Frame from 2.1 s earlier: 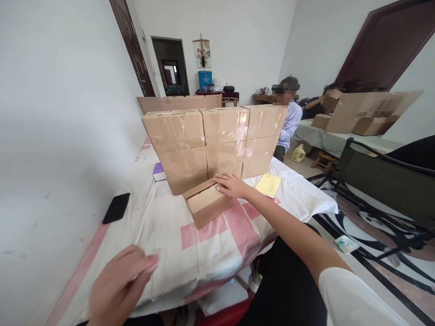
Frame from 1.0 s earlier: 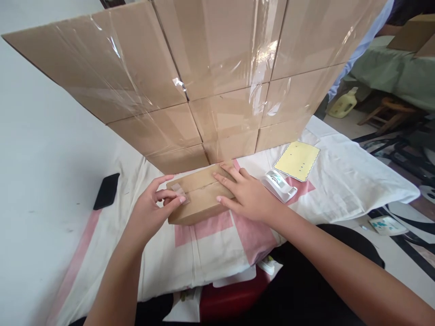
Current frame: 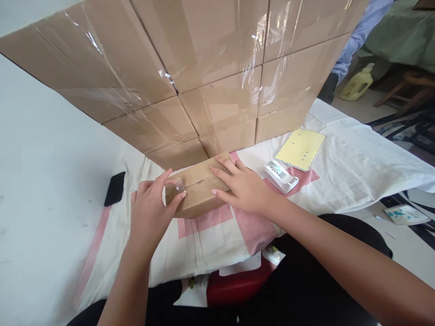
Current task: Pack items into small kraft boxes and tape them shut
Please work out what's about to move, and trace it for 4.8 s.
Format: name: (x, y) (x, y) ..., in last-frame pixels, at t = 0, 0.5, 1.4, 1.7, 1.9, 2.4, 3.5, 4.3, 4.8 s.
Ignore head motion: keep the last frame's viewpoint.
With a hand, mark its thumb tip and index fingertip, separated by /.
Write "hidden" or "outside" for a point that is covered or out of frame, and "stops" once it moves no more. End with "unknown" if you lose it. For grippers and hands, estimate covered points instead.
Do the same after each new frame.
small kraft box: (199, 187) (200, 187) (200, 188) (201, 191) (201, 189) (188, 191) stops
piece of clear tape: (178, 185) (179, 182) (181, 182) (183, 183) (183, 182) (191, 184) hidden hidden hidden
yellow sticker sheet: (300, 149) (300, 149) (300, 149) (299, 146) (296, 144) (285, 124) (326, 111) (318, 135) (297, 145)
left hand: (183, 192)/(172, 171) (185, 178)/(180, 177) (183, 183)/(177, 169) (186, 176)/(180, 168) (183, 172)/(178, 168) (279, 150)/(274, 136) (279, 147)/(281, 152) (261, 142)/(261, 154) unknown
right hand: (213, 191)/(211, 168) (213, 191)/(211, 170) (304, 128)/(316, 125) (311, 140)/(318, 140) (303, 134)/(302, 137) (286, 126)/(282, 132) (287, 135)/(286, 145) (316, 140)/(312, 142) (266, 148)/(271, 153)

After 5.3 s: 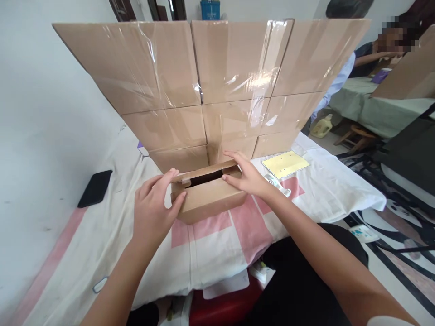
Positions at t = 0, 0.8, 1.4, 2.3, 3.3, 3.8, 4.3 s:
left hand: (180, 191)/(179, 170) (187, 196)/(191, 182) (188, 196)/(192, 185) (190, 200)/(190, 193) (196, 213)/(207, 207) (210, 225)/(222, 211) (185, 199)/(181, 187)
right hand: (223, 175)/(221, 154) (225, 179)/(223, 161) (224, 179)/(224, 163) (226, 176)/(225, 163) (218, 212)/(214, 206) (221, 217)/(219, 219) (221, 213)/(223, 219)

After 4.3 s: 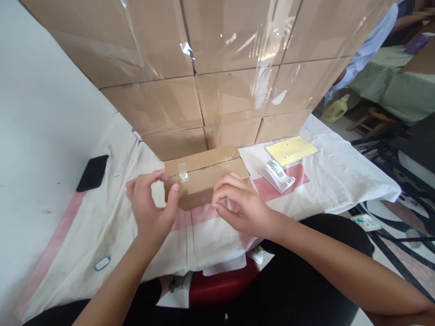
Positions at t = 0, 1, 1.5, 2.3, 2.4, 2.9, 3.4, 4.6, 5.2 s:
small kraft box: (206, 176) (195, 186) (197, 192) stops
piece of clear tape: (183, 171) (197, 181) (198, 184) stops
left hand: (176, 187)/(171, 173) (203, 205)/(190, 179) (208, 211)/(190, 182) (211, 214)/(192, 184) (211, 214)/(192, 184) (211, 214)/(194, 184) (211, 214)/(198, 185) (209, 214)/(195, 185) (209, 214)/(193, 185)
right hand: (215, 203)/(217, 209) (196, 171)/(200, 177) (196, 171)/(200, 178) (201, 173)/(195, 178) (201, 173)/(195, 179) (200, 175)/(192, 181) (201, 174)/(190, 181) (202, 173)/(196, 181) (205, 171)/(199, 176)

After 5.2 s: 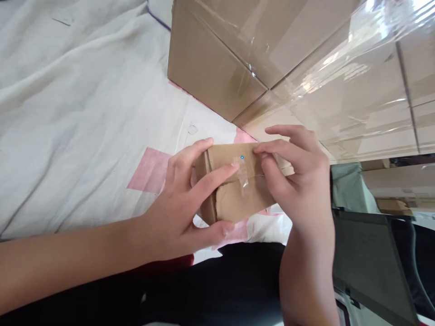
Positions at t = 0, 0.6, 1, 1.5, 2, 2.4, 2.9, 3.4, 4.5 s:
left hand: (230, 219)/(238, 168) (226, 215)/(232, 154) (226, 215)/(227, 153) (224, 209)/(229, 153) (225, 210)/(233, 153) (227, 212)/(232, 153) (228, 213)/(230, 153) (231, 216)/(230, 152) (233, 217)/(232, 152)
right hand: (263, 160)/(248, 160) (260, 163)/(245, 161) (256, 166)/(243, 167) (267, 170)/(244, 174) (264, 167)/(242, 171) (262, 169)/(241, 175) (262, 166)/(241, 169) (262, 164)/(240, 168) (261, 167)/(237, 170)

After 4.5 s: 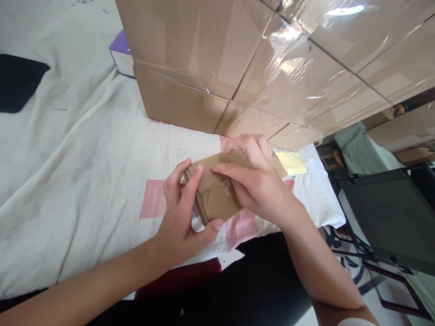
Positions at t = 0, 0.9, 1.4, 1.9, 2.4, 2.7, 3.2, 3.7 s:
small kraft box: (220, 188) (234, 180) (259, 175) (277, 202) (275, 205) (276, 205) (274, 205) (283, 213)
tiny blue sticker: hidden (221, 166) (223, 157) hidden hidden hidden hidden hidden
left hand: (222, 216)/(204, 166) (220, 215)/(205, 166) (207, 198)/(216, 172) (208, 207)/(222, 194) (229, 205)/(225, 191) (227, 204)/(224, 194) (227, 202)/(223, 169) (221, 197)/(215, 159)
right hand: (231, 169)/(215, 177) (244, 177)/(231, 184) (257, 171)/(256, 145) (261, 171)/(259, 142) (261, 171)/(257, 143) (260, 171)/(257, 143) (262, 174)/(260, 145) (261, 198)/(256, 154)

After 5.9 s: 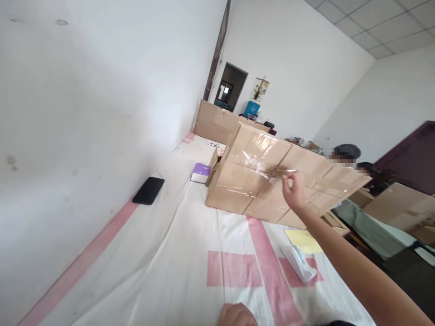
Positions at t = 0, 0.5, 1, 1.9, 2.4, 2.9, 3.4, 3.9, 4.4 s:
small kraft box: (213, 163) (213, 163) (209, 149) (305, 275) (346, 303) (358, 304) (361, 304) (356, 299) (356, 298)
purple tissue pack: (200, 173) (200, 173) (197, 170) (173, 255) (276, 251) (276, 261) (283, 267) (279, 262) (282, 259)
right hand: (283, 178)/(282, 180) (201, 159)/(212, 150) (198, 155)/(201, 156) (299, 239)/(289, 232) (316, 300)/(300, 287) (319, 292)/(304, 270) (323, 289)/(302, 266) (320, 285)/(301, 268) (322, 287)/(309, 282)

